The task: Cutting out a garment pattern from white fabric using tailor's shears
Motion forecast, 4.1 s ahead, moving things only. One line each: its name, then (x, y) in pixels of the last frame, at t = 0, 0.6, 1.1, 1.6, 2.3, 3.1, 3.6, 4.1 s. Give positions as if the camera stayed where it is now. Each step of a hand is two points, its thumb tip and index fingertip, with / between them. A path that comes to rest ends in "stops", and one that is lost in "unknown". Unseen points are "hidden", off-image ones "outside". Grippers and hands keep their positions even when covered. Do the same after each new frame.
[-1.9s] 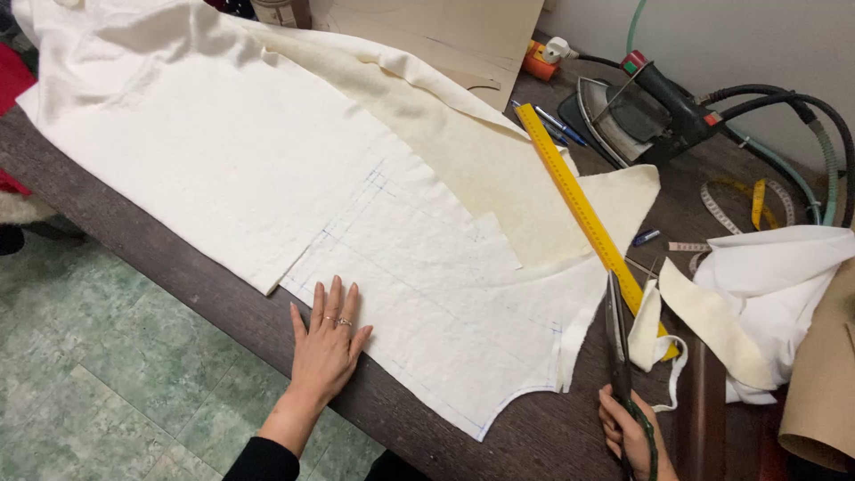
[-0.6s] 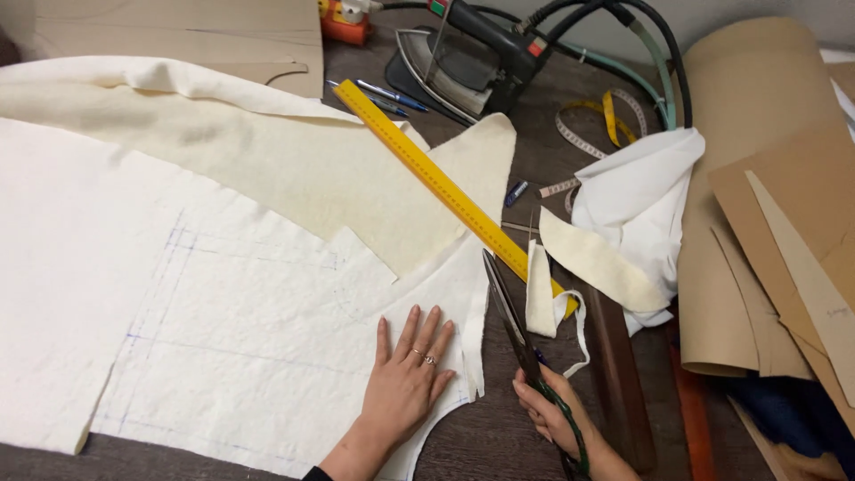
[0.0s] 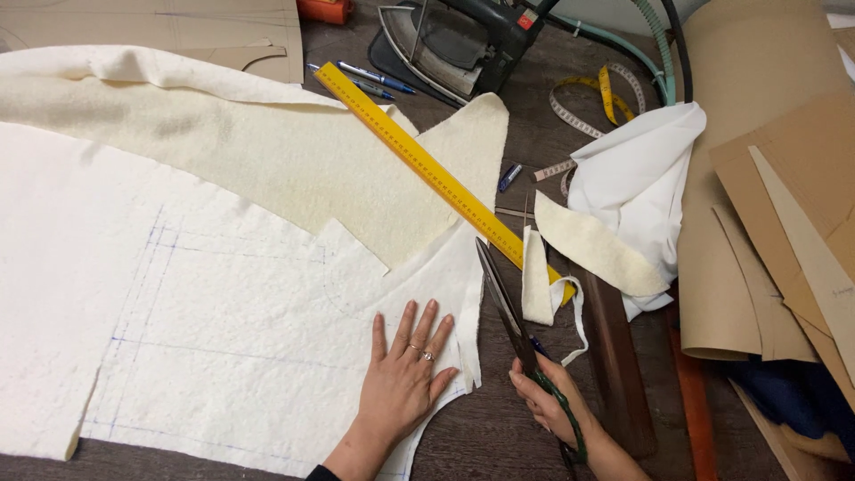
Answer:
left hand: (459, 371)/(453, 317) (460, 372)/(452, 318) (459, 372)/(452, 318) (459, 372)/(452, 318) (365, 304)/(343, 257) (327, 287)/(293, 238) (246, 261)/(204, 222) (426, 349)/(409, 295)

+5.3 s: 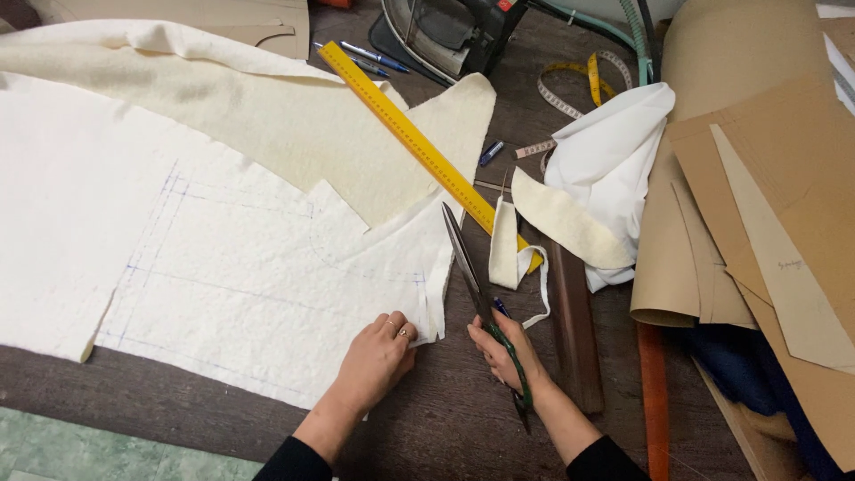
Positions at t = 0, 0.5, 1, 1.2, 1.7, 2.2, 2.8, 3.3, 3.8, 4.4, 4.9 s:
tailor's shears with green handles: (485, 313) (484, 314) (486, 362) (469, 398) (472, 421) (457, 410) (441, 389) (435, 391) (432, 389) (435, 389) (433, 381)
white fabric with blue pattern lines: (207, 247) (207, 247) (206, 245) (204, 241) (208, 239) (207, 234) (203, 235) stops
left hand: (411, 353)/(410, 342) (410, 343)/(404, 338) (394, 342)/(391, 337) stops
right hand: (466, 324)/(481, 336) (464, 325)/(480, 338) (477, 363)/(477, 394) (472, 416)/(464, 417) outside/(465, 435) outside/(455, 419) (429, 389)/(419, 403) (421, 389)/(424, 393) (418, 382)/(407, 394) (423, 385)/(425, 420) (420, 375)/(410, 388)

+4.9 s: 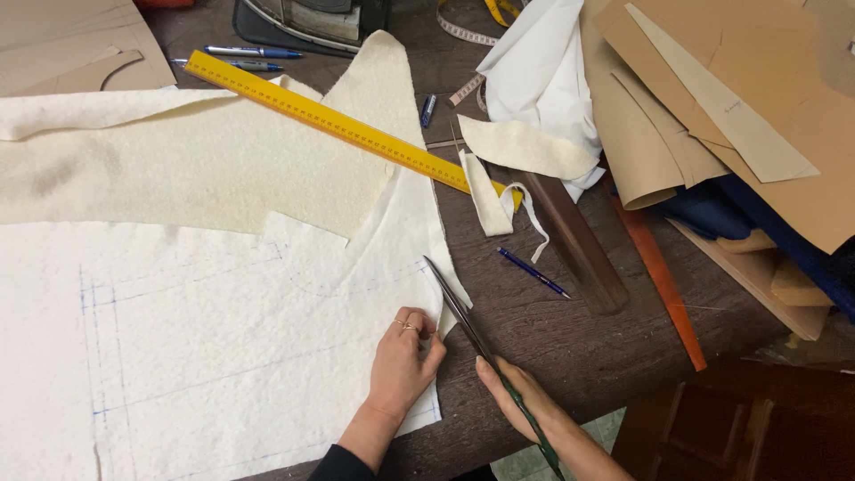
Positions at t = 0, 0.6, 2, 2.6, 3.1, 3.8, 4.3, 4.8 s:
tailor's shears with green handles: (488, 355) (486, 355) (537, 299) (472, 233) (465, 238) stops
white fabric with blue pattern lines: (167, 334) (164, 333) (165, 336) (173, 351) stops
left hand: (435, 338)/(432, 335) (437, 338)/(432, 334) (443, 328)/(437, 333) (430, 288)/(400, 261) (450, 291)/(411, 263) (461, 291)/(411, 265) (601, 351)/(587, 327) unknown
right hand: (477, 357)/(466, 371) (477, 357)/(467, 359) (541, 313)/(531, 331) (465, 254)/(463, 260) (458, 260)/(458, 264) (455, 262)/(465, 259) (457, 256)/(471, 253) (455, 258)/(470, 254)

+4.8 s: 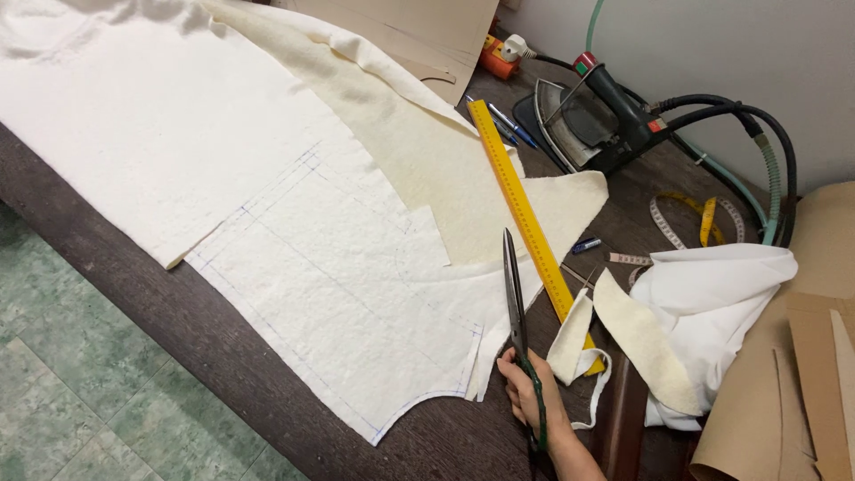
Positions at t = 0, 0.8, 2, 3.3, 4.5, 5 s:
tailor's shears with green handles: (521, 347) (519, 345) (517, 353) (517, 352) (449, 311) (444, 309)
right hand: (497, 358)/(511, 368) (496, 360)/(507, 368) (492, 363)/(505, 373) (492, 361)/(504, 370) (426, 315)/(421, 329) (421, 316)/(423, 327)

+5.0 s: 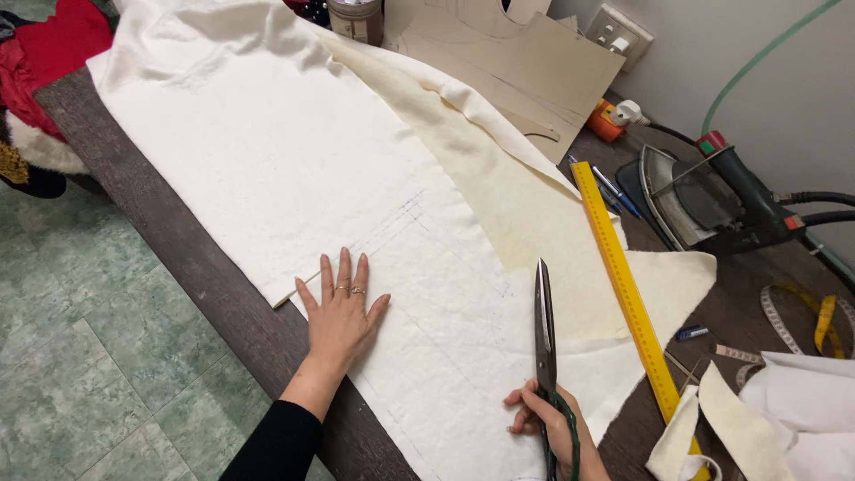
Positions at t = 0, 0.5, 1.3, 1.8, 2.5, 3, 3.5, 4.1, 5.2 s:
tailor's shears with green handles: (546, 378) (550, 377) (548, 379) (548, 377) (586, 405) (644, 471) outside outside outside
left hand: (386, 295)/(362, 254) (386, 294)/(362, 251) (494, 328)/(491, 280) (386, 312)/(368, 267) (418, 362)/(400, 314) (486, 415)/(487, 368) (550, 455)/(562, 442) outside/(569, 463) outside/(571, 468)
right hand: (522, 382)/(522, 393) (525, 381)/(518, 397) (523, 384)/(516, 402) (522, 382)/(520, 399) (561, 410)/(556, 423) (619, 480)/outside outside outside outside

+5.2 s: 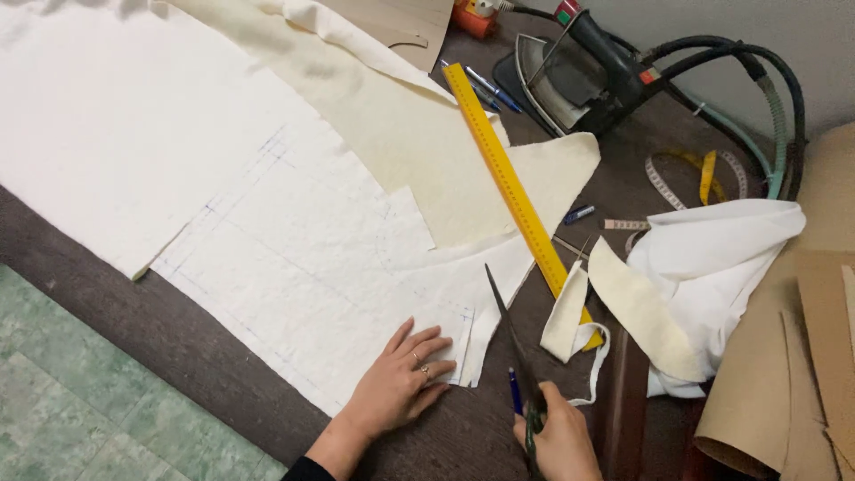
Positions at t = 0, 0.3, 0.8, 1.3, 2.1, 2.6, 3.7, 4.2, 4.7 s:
tailor's shears with green handles: (526, 377) (609, 287) (551, 357) (548, 356) (581, 359) (591, 365) (592, 376) stops
dark blue ballpoint pen: (516, 395) (583, 313) (587, 270) stops
left hand: (451, 388)/(455, 368) (449, 386)/(454, 367) (446, 377)/(453, 364) (443, 377)/(453, 364) (444, 376)/(454, 363) (441, 354)/(455, 338) (462, 358)/(460, 328) stops
right hand: (517, 420)/(533, 409) (584, 321)/(598, 316) (532, 372)/(544, 381) (534, 378)/(547, 389) (576, 377)/(602, 397) (594, 384)/(613, 408) (594, 397)/(610, 412) stops

